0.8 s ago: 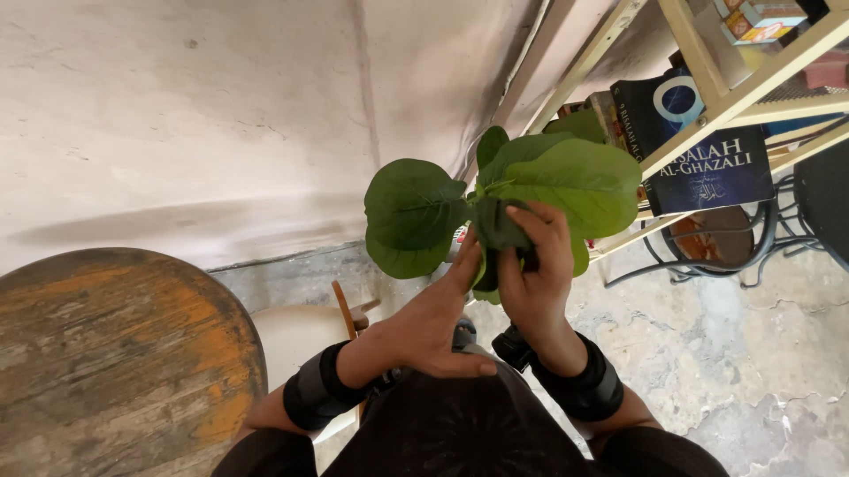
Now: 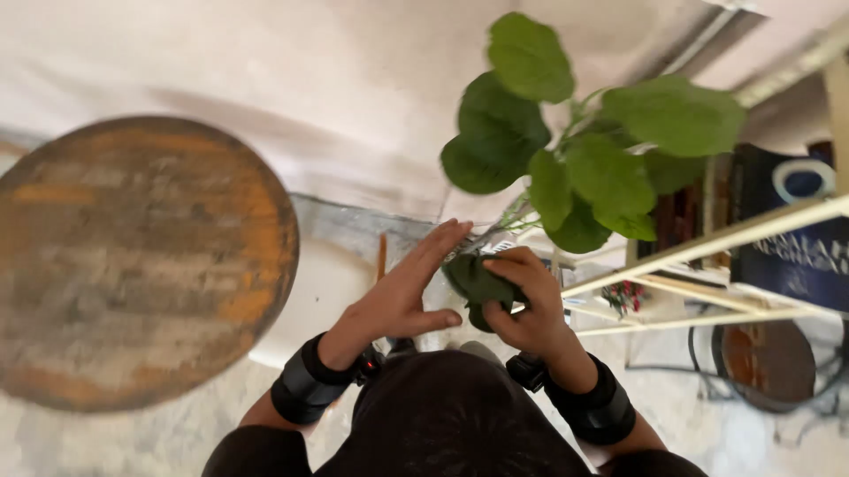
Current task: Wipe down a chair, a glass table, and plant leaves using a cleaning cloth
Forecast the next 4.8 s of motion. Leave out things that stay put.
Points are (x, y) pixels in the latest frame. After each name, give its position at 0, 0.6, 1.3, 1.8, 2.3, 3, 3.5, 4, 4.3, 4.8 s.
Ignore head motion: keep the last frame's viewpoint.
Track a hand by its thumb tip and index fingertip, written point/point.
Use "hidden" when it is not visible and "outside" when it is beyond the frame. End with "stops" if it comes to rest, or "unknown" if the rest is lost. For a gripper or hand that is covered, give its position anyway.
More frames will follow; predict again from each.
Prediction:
dark green cleaning cloth: (480, 284) (471, 390) outside outside outside outside outside outside outside outside
left hand: (463, 322)/(462, 229) (399, 421)/(376, 397) outside outside outside outside outside outside outside outside
right hand: (490, 298)/(491, 263) (476, 399)/(459, 376) outside outside outside outside outside outside outside outside

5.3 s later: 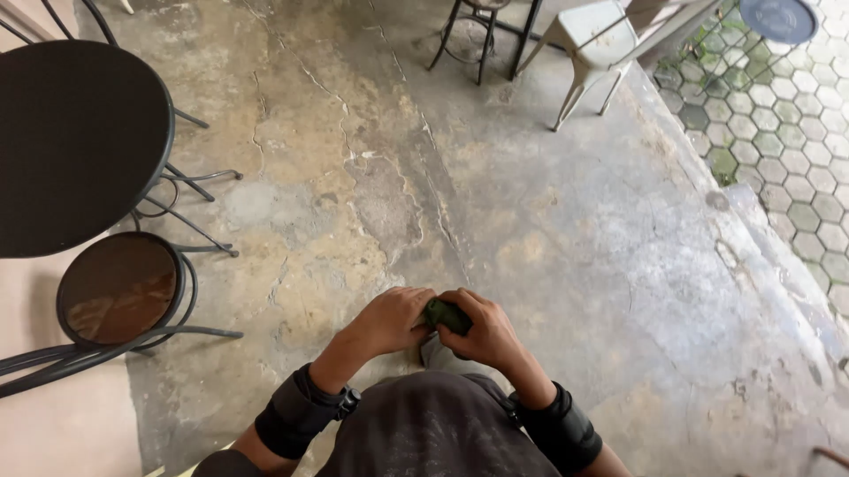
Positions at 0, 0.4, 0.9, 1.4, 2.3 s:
dark green cleaning cloth: (447, 317) (474, 247) (457, 185) (414, 100) outside
left hand: (431, 328)/(436, 298) (458, 263)/(457, 234) (453, 205)/(443, 175) (423, 125)/(404, 109) outside
right hand: (444, 329)/(438, 298) (474, 258)/(466, 229) (457, 192)/(446, 167) (412, 109)/(405, 87) outside

